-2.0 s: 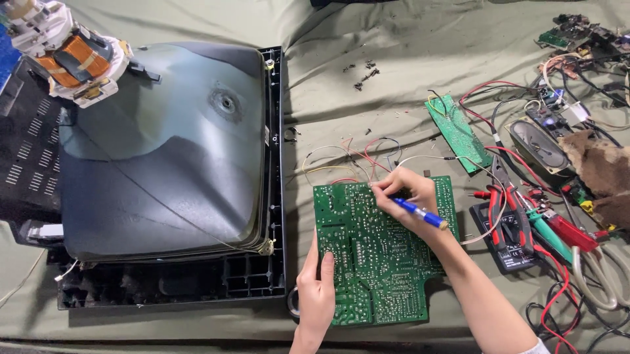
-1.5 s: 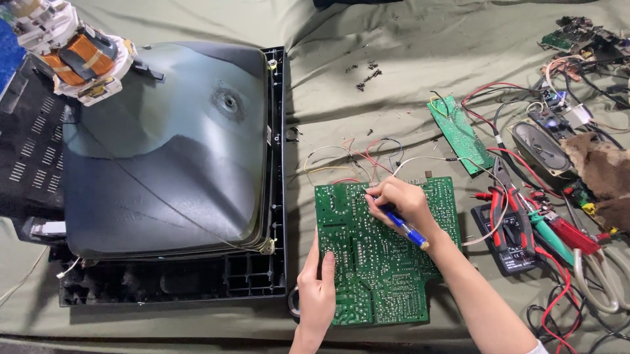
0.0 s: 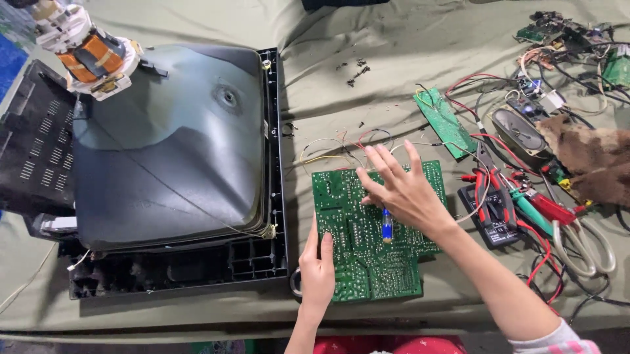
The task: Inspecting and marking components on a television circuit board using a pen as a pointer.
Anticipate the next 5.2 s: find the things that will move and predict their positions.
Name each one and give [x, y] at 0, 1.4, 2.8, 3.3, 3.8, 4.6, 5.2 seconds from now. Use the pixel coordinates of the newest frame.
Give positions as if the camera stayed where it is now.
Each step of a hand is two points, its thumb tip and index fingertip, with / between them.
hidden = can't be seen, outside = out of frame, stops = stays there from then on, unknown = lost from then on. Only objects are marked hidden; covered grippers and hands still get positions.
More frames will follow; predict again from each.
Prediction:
blue pen: [387, 222] hidden [365, 191] [370, 192] [368, 197] [370, 199] [390, 177]
brown patterned cloth: [589, 159] hidden [459, 162] [464, 163] [464, 166] [463, 166] [476, 158]

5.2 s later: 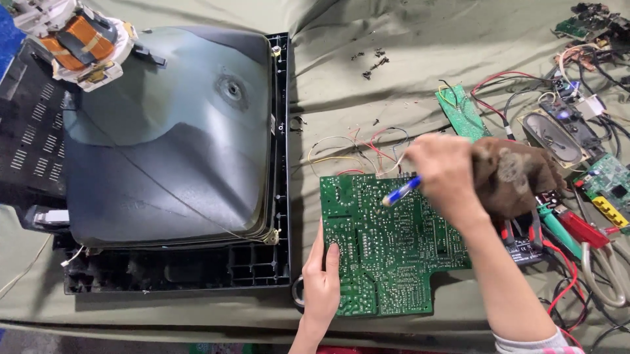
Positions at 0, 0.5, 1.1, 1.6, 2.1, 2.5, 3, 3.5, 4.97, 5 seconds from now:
blue pen: [407, 188] [620, 150] [550, 162] [457, 177] [424, 179] [422, 185] [422, 183] [422, 183] [422, 175] [425, 173]
brown patterned cloth: [510, 175] [505, 175] [550, 158] [556, 163] stops
right hand: [418, 153]/[411, 154] outside/[613, 151] [515, 133]/[516, 139] [415, 159]/[418, 158] [389, 162]/[397, 184] [385, 165]/[401, 187] [385, 164]/[399, 187] [385, 165]/[403, 186] [378, 167]/[387, 174] [379, 166]/[388, 172]

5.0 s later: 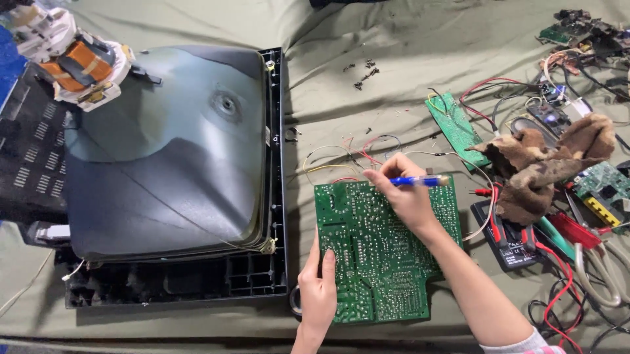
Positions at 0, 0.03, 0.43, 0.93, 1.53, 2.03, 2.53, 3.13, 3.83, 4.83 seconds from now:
blue pen: [411, 181] [413, 179] [421, 156] [402, 162] [402, 162] [400, 165] [402, 167] [402, 166] [397, 170] [395, 170]
right hand: [368, 174]/[378, 181] [369, 173]/[378, 179] [387, 162]/[384, 156] [374, 170]/[372, 175] [374, 171]/[372, 176] [373, 175]/[369, 179] [376, 174]/[372, 179] [375, 172]/[372, 176] [375, 175]/[370, 182] [380, 178]/[371, 184]

